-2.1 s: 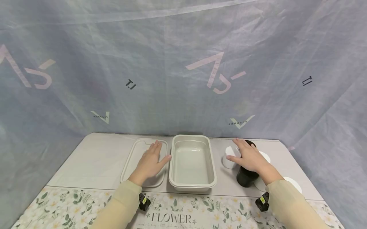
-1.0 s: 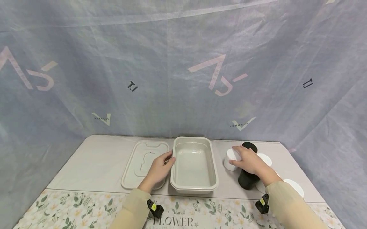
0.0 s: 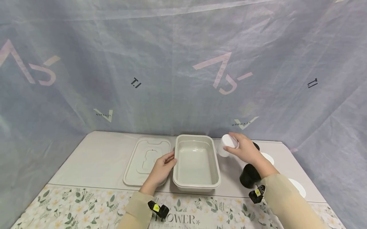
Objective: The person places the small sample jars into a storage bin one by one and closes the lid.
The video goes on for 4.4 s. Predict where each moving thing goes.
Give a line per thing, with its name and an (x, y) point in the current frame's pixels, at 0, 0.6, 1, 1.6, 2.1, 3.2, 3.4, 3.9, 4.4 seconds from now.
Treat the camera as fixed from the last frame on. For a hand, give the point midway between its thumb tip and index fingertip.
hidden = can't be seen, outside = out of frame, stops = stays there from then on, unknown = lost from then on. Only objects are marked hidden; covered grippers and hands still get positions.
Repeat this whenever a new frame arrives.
white plastic jar: (227, 145) (220, 140) (209, 141) (194, 146) (188, 150) stops
right hand: (228, 140) (221, 134) (209, 135) (194, 142) (188, 146) (199, 143) (206, 142) (222, 143) (237, 141)

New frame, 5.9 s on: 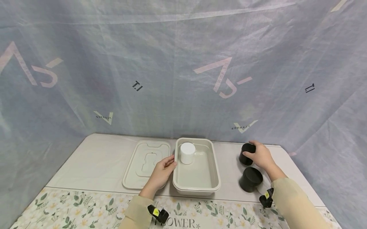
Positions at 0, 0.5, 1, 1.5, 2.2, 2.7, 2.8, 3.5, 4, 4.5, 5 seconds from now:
black plastic jar: (247, 154) (244, 151) (232, 148) (223, 146) (208, 146) (205, 152) stops
right hand: (247, 147) (244, 144) (234, 142) (224, 141) (208, 142) (204, 149) (203, 149) (201, 152) (206, 153) (225, 155) (242, 165)

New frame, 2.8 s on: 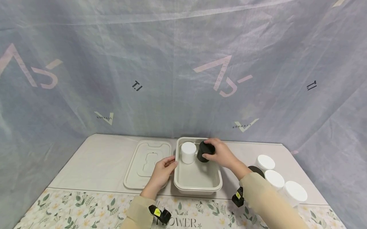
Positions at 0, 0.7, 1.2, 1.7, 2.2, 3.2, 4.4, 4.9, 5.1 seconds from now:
black plastic jar: (256, 172) (256, 172) (256, 172) (256, 172) (256, 172) (253, 178) (223, 158) (207, 159) (200, 162)
right hand: (204, 149) (202, 151) (207, 153) (226, 154) (243, 164) (249, 171) (222, 151) (205, 154) (198, 157)

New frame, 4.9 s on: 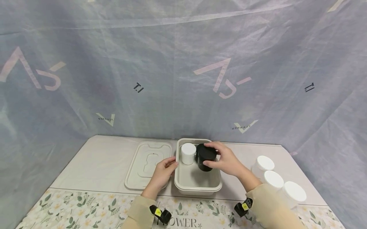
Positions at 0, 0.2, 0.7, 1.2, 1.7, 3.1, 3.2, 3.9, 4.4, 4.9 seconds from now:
black plastic jar: (206, 158) (200, 161) (192, 165) (189, 168) stops
right hand: (205, 154) (198, 158) (190, 163) (187, 166) (188, 167) (227, 159) (231, 159) (255, 157) (263, 161) (264, 162)

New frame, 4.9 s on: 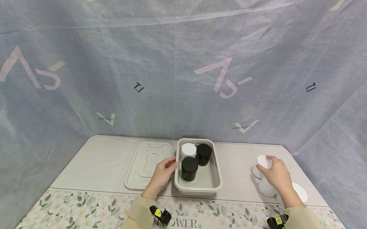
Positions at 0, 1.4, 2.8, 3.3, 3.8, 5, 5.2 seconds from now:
white plastic jar: (262, 166) (243, 155) (210, 160) (208, 164) (206, 166) stops
right hand: (264, 162) (243, 152) (212, 157) (210, 160) (208, 163) (214, 165) (221, 165)

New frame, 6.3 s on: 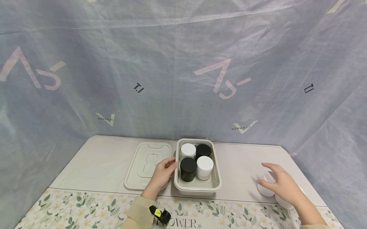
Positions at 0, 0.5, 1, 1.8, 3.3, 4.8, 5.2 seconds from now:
white plastic jar: (267, 184) (268, 184) (268, 183) (250, 169) (202, 168) (190, 175) (190, 175)
right hand: (260, 172) (265, 178) (268, 179) (252, 165) (203, 166) (196, 173) (210, 170)

